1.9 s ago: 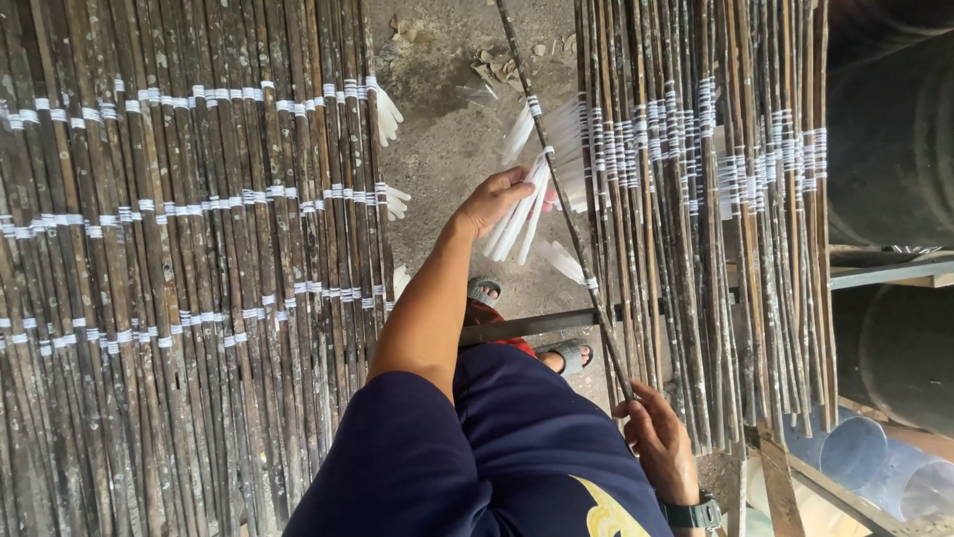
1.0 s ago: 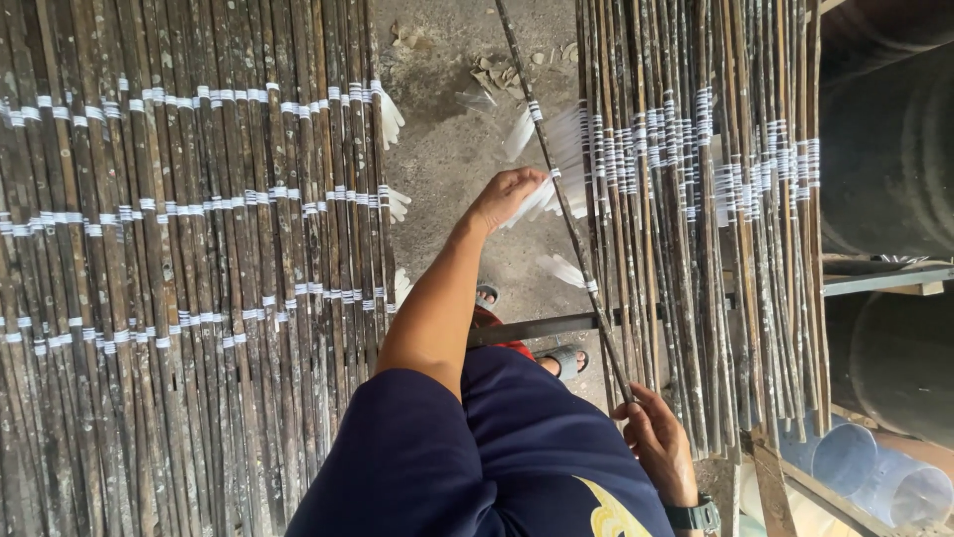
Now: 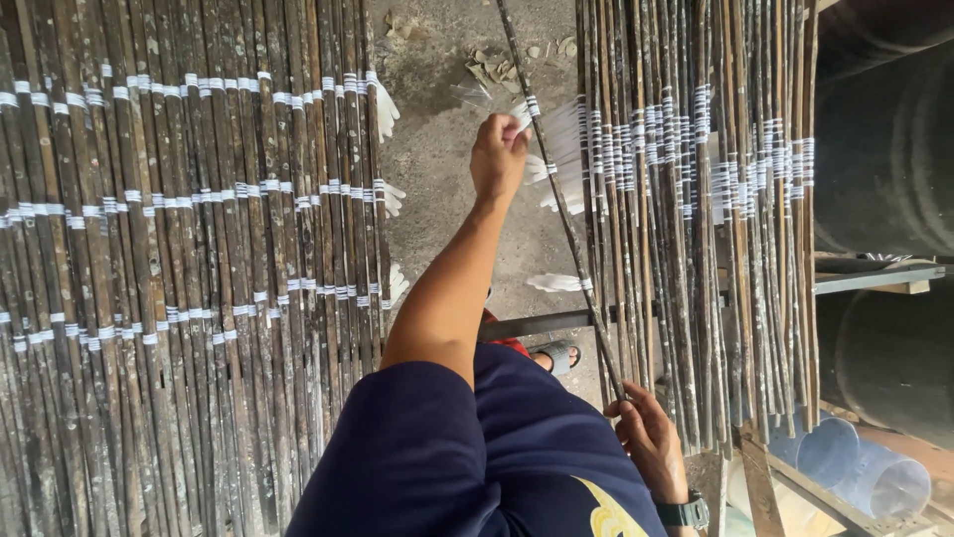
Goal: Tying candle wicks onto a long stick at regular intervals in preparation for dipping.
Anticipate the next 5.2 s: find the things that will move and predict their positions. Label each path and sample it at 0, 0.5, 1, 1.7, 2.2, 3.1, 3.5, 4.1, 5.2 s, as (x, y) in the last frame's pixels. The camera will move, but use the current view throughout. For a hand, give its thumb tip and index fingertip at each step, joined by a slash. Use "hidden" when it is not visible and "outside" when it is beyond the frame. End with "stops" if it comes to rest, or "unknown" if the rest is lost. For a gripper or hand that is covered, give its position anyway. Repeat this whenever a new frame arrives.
long dark stick with white wicks: (552, 169) (552, 167) (550, 168) (552, 173) (552, 174) (552, 184) (552, 181) (555, 182) (463, 223)
left hand: (527, 132)/(518, 128) (528, 135)/(523, 134) (535, 183)/(539, 170) (535, 197)/(538, 191) (546, 206)/(537, 184) (527, 135)/(519, 87) (543, 199)/(566, 181) (523, 198)/(519, 175) (475, 444)/(469, 443)
right hand: (626, 404)/(621, 382) (625, 404)/(621, 383) (625, 403)/(621, 382) (626, 403)/(622, 381) (623, 402)/(620, 381) (623, 404)/(620, 382) (624, 401)/(620, 379) (628, 418)/(628, 381) outside/(682, 536)

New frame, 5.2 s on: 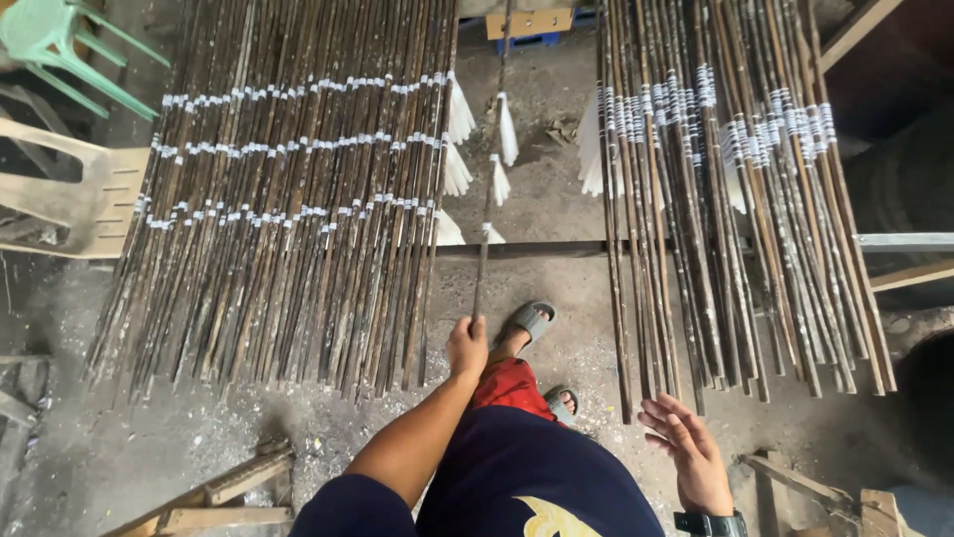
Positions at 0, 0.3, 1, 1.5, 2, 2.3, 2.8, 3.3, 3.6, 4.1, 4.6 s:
long dark stick with white wicks: (493, 158) (466, 149) (458, 145) (454, 141) (450, 139) (442, 140) stops
long brown stick with white wicks: (604, 149) (604, 149) (604, 149) (604, 149) (604, 149) (604, 149) (593, 146) (582, 130) (584, 129) (581, 119) (579, 115)
left hand: (480, 318)/(479, 327) (460, 308)/(457, 307) (449, 315)/(445, 272) (455, 272)/(454, 258) (484, 155)/(457, 154) (539, 154)/(537, 159) (592, 125)/(591, 139) (572, 116)/(576, 131) (577, 134)/(588, 117) (572, 120)/(561, 106) (567, 117)/(564, 90)
right hand: (672, 417)/(657, 396) (663, 413)/(651, 391) (671, 429)/(659, 407) (647, 402)/(645, 384) (622, 355)/(632, 339) (607, 336)/(621, 320) (618, 323)/(625, 323) (622, 297)/(629, 298) (625, 292)/(633, 296) (625, 279)/(629, 281) (617, 273)/(622, 274)

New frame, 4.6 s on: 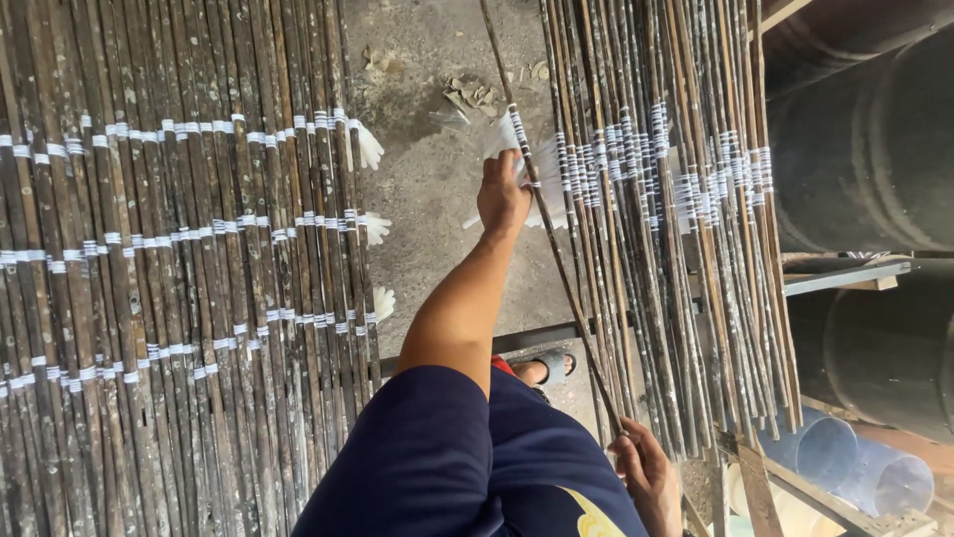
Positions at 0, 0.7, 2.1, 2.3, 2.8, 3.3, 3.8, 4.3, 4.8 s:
long brown stick with white wicks: (538, 191) (534, 190) (541, 214) (549, 225) (534, 207) (544, 211) (547, 208) (542, 195) (539, 198)
left hand: (522, 187)/(517, 156) (516, 176)/(510, 142) (534, 216)/(534, 204) (543, 239)/(536, 241) (548, 305)/(546, 298) (508, 157)/(502, 145) (524, 143)/(515, 136) (531, 184)/(541, 172) (523, 192)/(524, 189)
right hand: (623, 439)/(618, 419) (618, 438)/(615, 415) (622, 419)/(619, 404) (622, 410)/(618, 395) (601, 394)/(593, 381) (625, 425)/(615, 407) (633, 441)/(622, 426) stops

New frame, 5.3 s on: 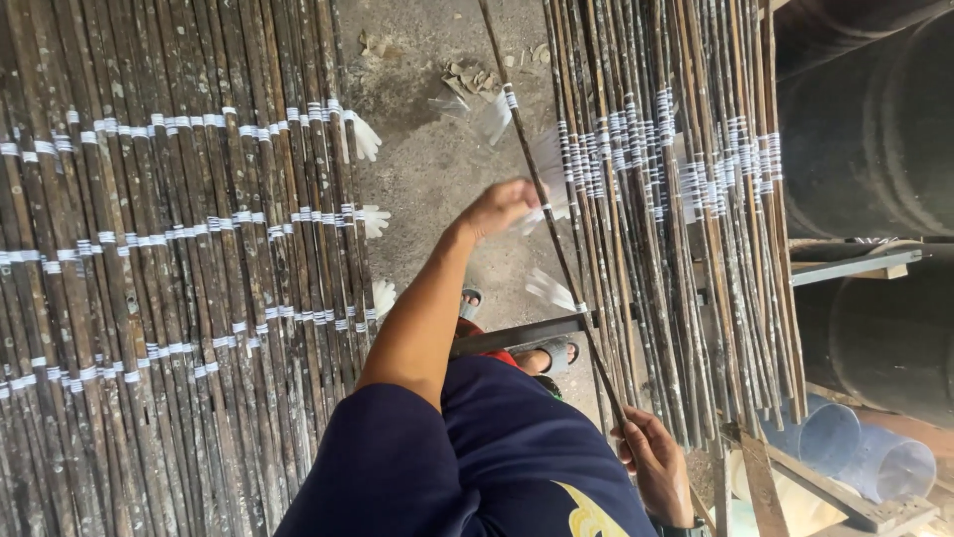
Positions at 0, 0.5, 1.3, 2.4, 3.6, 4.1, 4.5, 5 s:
left hand: (519, 210)/(534, 205) (512, 129)/(504, 122) (521, 146)/(518, 140) (538, 222)/(537, 203) (527, 227)/(523, 224) (527, 226)/(541, 217) (529, 226)/(541, 220) (527, 233)/(539, 245)

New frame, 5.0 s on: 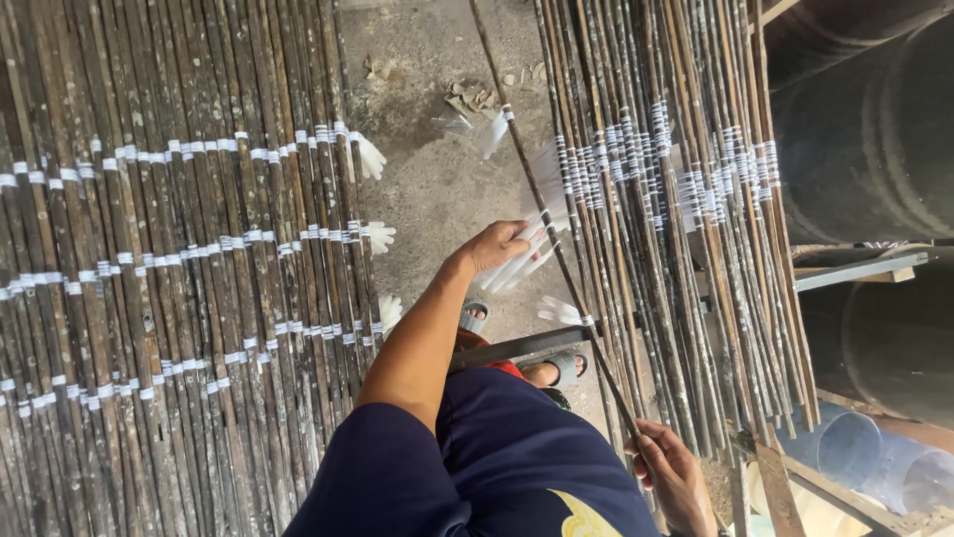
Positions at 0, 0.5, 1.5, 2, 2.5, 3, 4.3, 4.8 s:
long brown stick with white wicks: (549, 222) (546, 226) (545, 226) (545, 225) (543, 225) (540, 216) (436, 160) (379, 182)
left hand: (526, 243)/(538, 254) (535, 246)/(542, 233) (531, 254)/(531, 248) (558, 264)/(538, 229) (547, 240)/(536, 226) (509, 189)/(517, 158) (494, 423)/(495, 417) (448, 480)/(433, 470)
right hand: (643, 436)/(631, 424) (645, 437)/(631, 423) (644, 439)/(630, 424) (644, 439)/(630, 424) (642, 438)/(626, 425) (639, 444)/(627, 429) outside/(636, 507) outside

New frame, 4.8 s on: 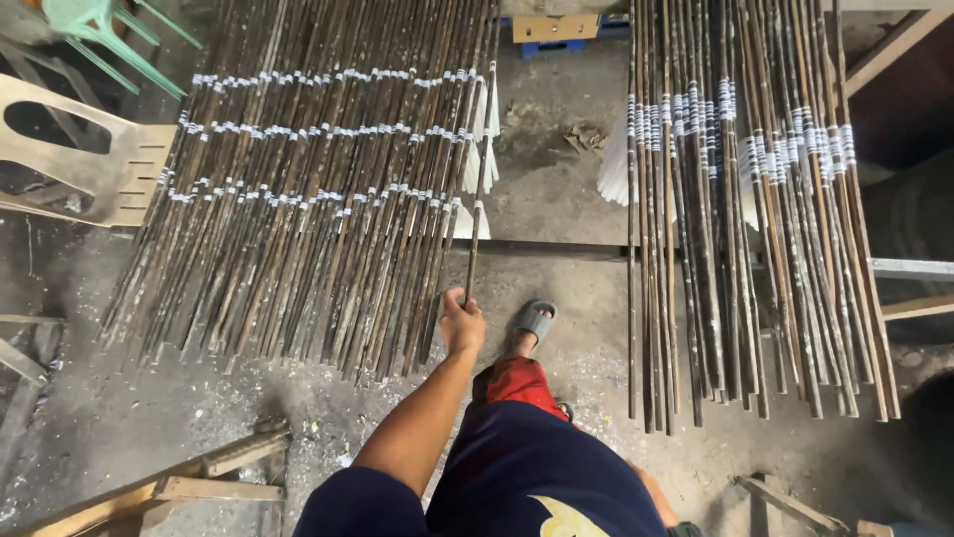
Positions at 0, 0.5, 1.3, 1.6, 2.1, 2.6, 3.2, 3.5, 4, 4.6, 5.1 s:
long brown stick with white wicks: (630, 161) (630, 161) (630, 161) (630, 161) (630, 161) (630, 161) (634, 153) (632, 156) (622, 147) (620, 143) (629, 142)
left hand: (471, 302)/(462, 295) (462, 327)/(466, 289) (463, 315)/(454, 320) (736, 521)/(754, 508) (551, 342)/(572, 364) (636, 194)/(620, 210) (612, 145)/(610, 135) (631, 141)/(631, 132) (630, 143)/(616, 129) (602, 127)/(614, 113) (615, 120)/(611, 116)
right hand: (614, 531)/(606, 511) (590, 490)/(586, 489) unknown

